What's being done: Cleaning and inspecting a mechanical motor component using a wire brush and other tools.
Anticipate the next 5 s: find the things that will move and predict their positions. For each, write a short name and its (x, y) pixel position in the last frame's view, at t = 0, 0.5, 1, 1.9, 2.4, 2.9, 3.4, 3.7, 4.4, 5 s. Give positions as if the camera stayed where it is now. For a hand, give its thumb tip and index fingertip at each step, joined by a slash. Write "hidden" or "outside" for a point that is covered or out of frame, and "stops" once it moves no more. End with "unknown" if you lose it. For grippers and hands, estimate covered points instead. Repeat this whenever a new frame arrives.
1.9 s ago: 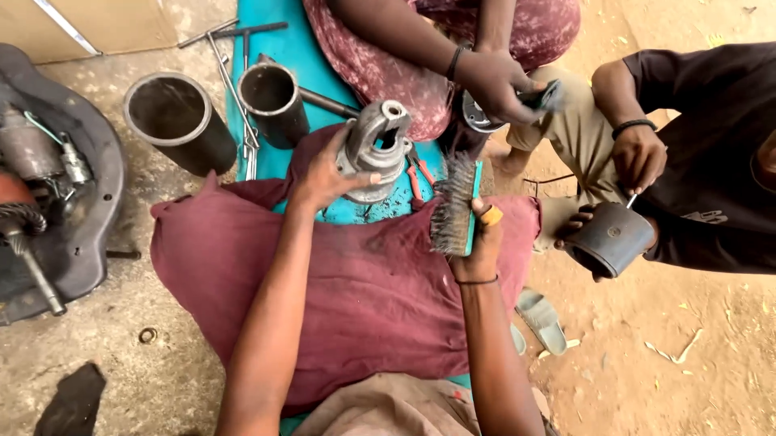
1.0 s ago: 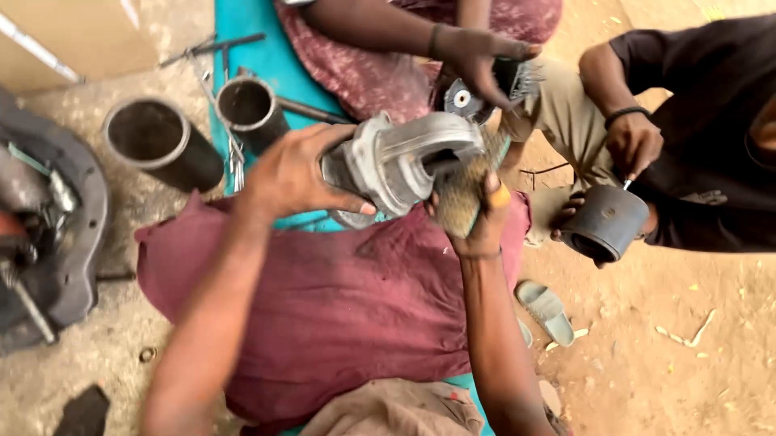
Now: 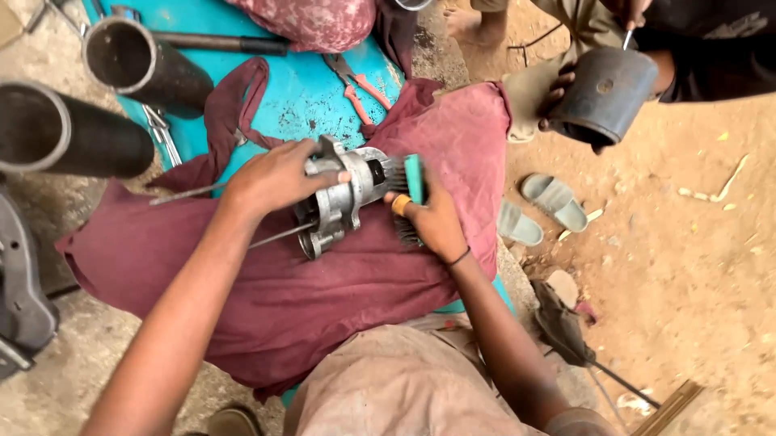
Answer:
silver metal motor housing with long bolts: (341, 190) (346, 215) (342, 213) (344, 212) (341, 219) (346, 207) (342, 225) (346, 228) (350, 215) (352, 221)
wide green wire brush: (410, 194) (361, 136) (397, 133) (402, 196) (394, 169) (417, 177) (412, 203) (399, 198) (506, 212) (476, 232)
left hand: (344, 175)/(321, 150) (322, 182)/(323, 174) (319, 181)/(323, 174) (321, 168)/(315, 158) (314, 170)/(306, 160) (324, 169)/(319, 160) (323, 186)/(313, 177) (343, 194)/(318, 184) (340, 214)/(326, 174) (343, 214)/(330, 179)
right hand: (390, 202)/(413, 156) (357, 138)/(367, 109) (393, 138)/(402, 120) (403, 210)/(405, 177) (397, 189)/(395, 155) (418, 184)/(427, 152) (413, 205)/(417, 174) (390, 211)/(411, 168) (497, 199)/(519, 187) (494, 220)/(470, 187)

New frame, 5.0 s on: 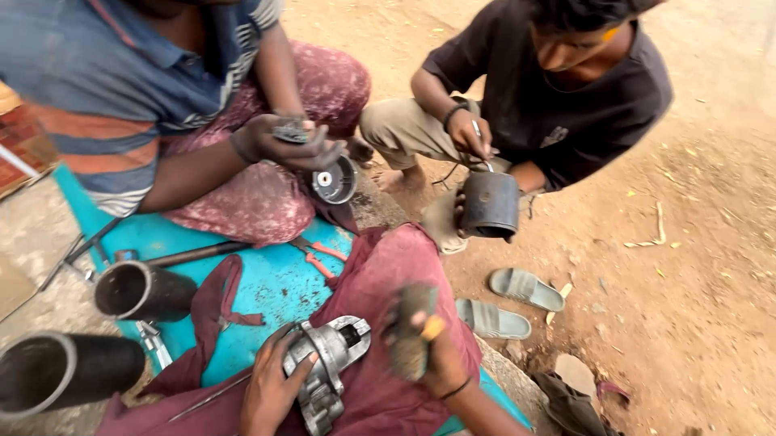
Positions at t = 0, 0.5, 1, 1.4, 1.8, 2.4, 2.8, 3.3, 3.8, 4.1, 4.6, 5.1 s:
wide green wire brush: (412, 331) (562, 265) (568, 268) (565, 268) (566, 268) (587, 281) (575, 284) (573, 296) (568, 293) (536, 294) (366, 387) (398, 343)
left hand: (313, 358)/(295, 331) (308, 358)/(292, 332) (311, 355)/(293, 332) (314, 352)/(296, 328) (316, 353)/(297, 330) (316, 350)/(299, 329) (318, 347)/(300, 326) (317, 344)/(300, 323) (317, 342)/(299, 323) (317, 339)/(299, 320) (319, 346)/(303, 323) (314, 335)/(294, 316)
right hand: (418, 316)/(397, 296) (599, 262)/(557, 226) (606, 266)/(563, 224) (606, 268)/(559, 227) (602, 268)/(561, 227) (629, 293)/(582, 242) (620, 294)/(569, 241) (605, 316)/(566, 252) (598, 313)/(564, 251) (571, 308)/(532, 241) (343, 405)/(327, 367) (392, 308)/(376, 317)

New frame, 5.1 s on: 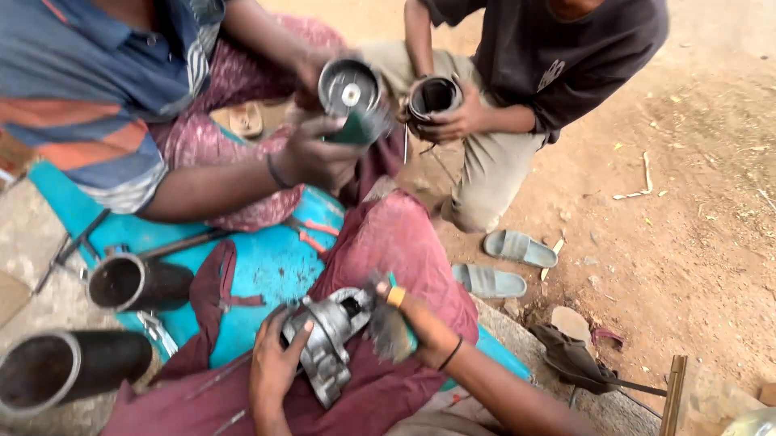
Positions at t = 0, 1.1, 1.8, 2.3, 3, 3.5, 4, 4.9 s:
wide green wire brush: (393, 322) (359, 326) (328, 277) (356, 301) (344, 304) (351, 314) (341, 292) (341, 293)
left hand: (309, 324)/(288, 308) (292, 323)/(273, 312) (300, 322)/(282, 312) (293, 319)/(278, 307) stops
right hand: (383, 288)/(369, 299) (367, 332)/(364, 305) (332, 286)/(331, 266) (363, 324)/(359, 291) (349, 316)/(347, 293) (357, 331)/(354, 299) (341, 305)/(341, 280) (345, 311)/(346, 281)

